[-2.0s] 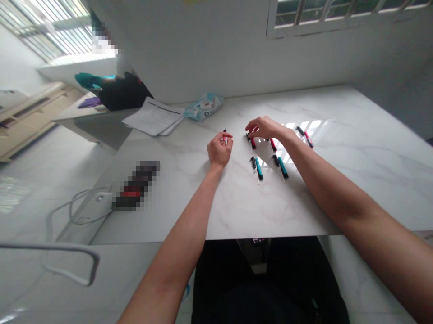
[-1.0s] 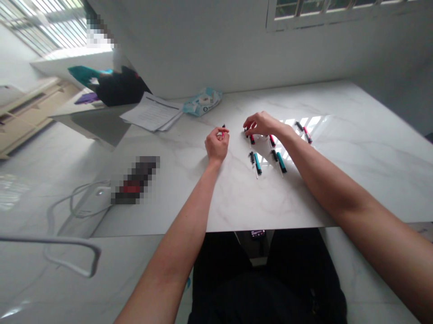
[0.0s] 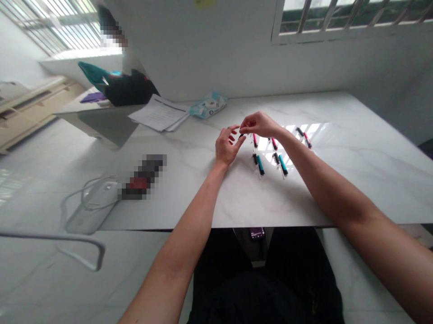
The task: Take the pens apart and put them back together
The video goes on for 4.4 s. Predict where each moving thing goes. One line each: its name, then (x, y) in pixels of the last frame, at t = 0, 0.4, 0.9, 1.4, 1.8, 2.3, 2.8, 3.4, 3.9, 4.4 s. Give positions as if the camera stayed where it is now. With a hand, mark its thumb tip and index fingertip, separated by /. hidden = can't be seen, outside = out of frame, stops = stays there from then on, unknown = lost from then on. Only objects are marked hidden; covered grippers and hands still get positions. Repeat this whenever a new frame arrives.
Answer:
black pen section: (242, 134) (236, 133) (237, 136) (248, 143) (250, 142) stops
small pen tip: hidden (247, 133) (246, 130) (255, 140) stops
left hand: (246, 136)/(240, 127) (239, 135)/(239, 131) (239, 137)/(240, 135) (253, 143)/(251, 142) (257, 144)/(254, 142) stops
right hand: (239, 132)/(242, 131) (249, 121)/(248, 122) (246, 129)/(245, 128) (256, 142)/(257, 139) (255, 142)/(255, 140) (255, 141)/(254, 140) (256, 139)/(255, 144) (257, 136)/(257, 148) (257, 139)/(257, 144) (257, 140)/(257, 144)

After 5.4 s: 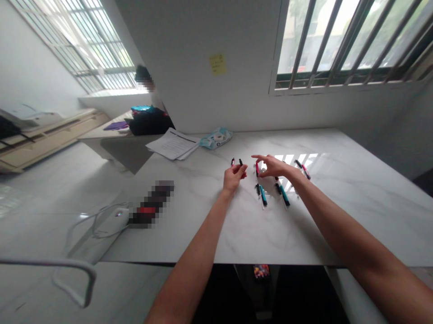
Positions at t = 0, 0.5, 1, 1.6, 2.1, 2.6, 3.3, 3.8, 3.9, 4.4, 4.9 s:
red pen barrel: (257, 169) (246, 171) (245, 170) (247, 170) (246, 171) (246, 169) (237, 167) (237, 167) (239, 167) (245, 167) (247, 169)
black pen section: (241, 162) (242, 163) (240, 162) (246, 165) (249, 167) (244, 164) (234, 160) (234, 160) (235, 160) (243, 164) (248, 167)
thin pen refill: hidden hidden (254, 172) (258, 174) (260, 177) hidden hidden hidden (255, 162) (262, 165) (261, 155)
left hand: (249, 165)/(246, 168) (249, 165)/(247, 170) (247, 164)/(246, 168) (251, 169)/(248, 168) (253, 171)/(251, 170) (250, 167)/(247, 166) (240, 161)/(239, 163) (241, 161)/(239, 163) (242, 162)/(240, 163) (249, 167)/(246, 165) (254, 170)/(251, 169)
right hand: (260, 175)/(251, 156) (249, 180)/(243, 157) (256, 171)/(253, 171) (256, 165)/(257, 165) (255, 167)/(253, 167) (262, 174)/(255, 175) (255, 177)/(252, 179) (256, 168)/(249, 169) (261, 162)/(253, 163) (264, 160)/(262, 154) (255, 161)/(252, 162)

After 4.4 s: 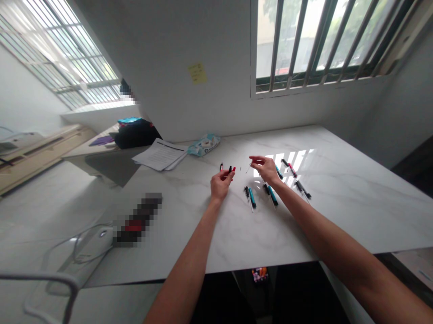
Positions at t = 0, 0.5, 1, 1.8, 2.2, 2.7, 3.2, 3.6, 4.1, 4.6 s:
red pen barrel: (232, 172) (234, 174) (227, 171) (236, 177) (240, 178) (240, 178) (241, 178) (244, 179) (231, 173) (236, 175)
black pen section: (230, 169) (234, 172) (220, 166) (236, 174) (239, 176) (240, 176) (240, 176) (249, 169) (256, 167) (252, 173)
thin pen refill: (249, 168) (246, 159) (222, 159) (244, 169) (250, 171) (249, 171) (249, 173) (252, 176) (243, 170) (244, 175)
left hand: (235, 171)/(234, 170) (241, 175)/(239, 173) (228, 168)/(228, 166) (241, 177)/(240, 177) (244, 179)/(243, 179) (245, 179)/(244, 178) (246, 179)/(244, 178) (249, 180)/(247, 179) (235, 174)/(236, 172) (240, 177)/(241, 175)
right hand: (250, 163)/(248, 157) (240, 166)/(238, 167) (249, 168)/(239, 165) (257, 166)/(255, 164) (256, 165)/(257, 161) (255, 166)/(256, 162) (251, 171)/(251, 166) (252, 168)/(251, 166) (254, 170)/(251, 167) (249, 175)/(246, 173)

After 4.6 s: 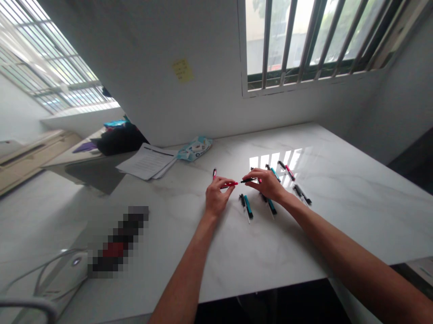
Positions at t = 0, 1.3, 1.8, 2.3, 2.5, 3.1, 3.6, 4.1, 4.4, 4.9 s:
left hand: (235, 185)/(236, 183) (240, 187)/(240, 185) (240, 188)/(240, 185) (240, 187)/(240, 185) (240, 187)/(240, 184) (238, 185)/(234, 176) (230, 179)/(229, 175) (221, 175)/(218, 171) (214, 176)/(214, 172) (218, 187)/(220, 185)
right hand: (245, 183)/(241, 180) (248, 186)/(249, 184) (248, 184)/(250, 185) (248, 184)/(250, 185) (248, 185)/(249, 184) (245, 186)/(246, 184) (247, 179)/(249, 179) (246, 184)/(240, 180) (250, 180)/(245, 180) (247, 185)/(239, 175)

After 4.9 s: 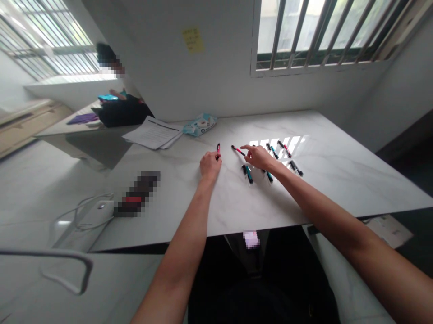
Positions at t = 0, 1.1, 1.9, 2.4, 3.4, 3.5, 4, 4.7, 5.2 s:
red pen barrel: (239, 150) (218, 154) (220, 153) (221, 149) stops
black pen section: (245, 155) (221, 162) (221, 160) (220, 162) hidden hidden hidden hidden hidden
black pen section: hidden (253, 148) (253, 148) hidden hidden hidden (255, 148) (238, 148) (232, 152)
left hand: (220, 159)/(222, 157) (216, 157)/(216, 156) (217, 158)/(219, 155) (218, 155)/(218, 151) (219, 152)/(222, 149) (219, 152)/(221, 149) (220, 152)/(222, 149) (235, 151)/(236, 148) (235, 156)/(235, 149)
right hand: (247, 157)/(240, 149) (220, 164)/(222, 160) (220, 161)/(220, 159) (233, 158)/(226, 147) (252, 151)/(247, 148) (252, 152)/(247, 148) (255, 154)/(250, 139) (238, 154)/(231, 138) (256, 140)/(252, 134)

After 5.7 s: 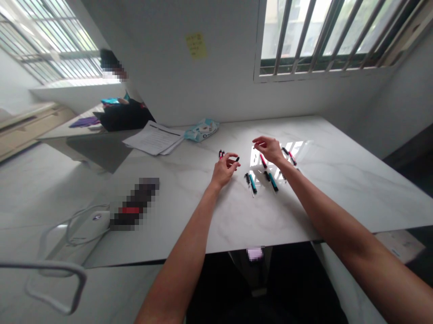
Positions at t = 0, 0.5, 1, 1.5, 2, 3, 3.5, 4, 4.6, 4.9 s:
red pen barrel: (263, 161) (263, 161) (263, 161) (263, 161) (263, 161) (263, 161) (263, 161) (262, 160) (241, 164) (241, 163)
right hand: (255, 147)/(252, 144) (246, 158)/(246, 155) (245, 162)/(245, 158) (245, 162)/(247, 163) (246, 162)/(247, 164) (269, 167)/(258, 147) (267, 169)/(258, 151) (266, 168)/(256, 152) (243, 175)/(236, 148) (254, 160)/(253, 152)

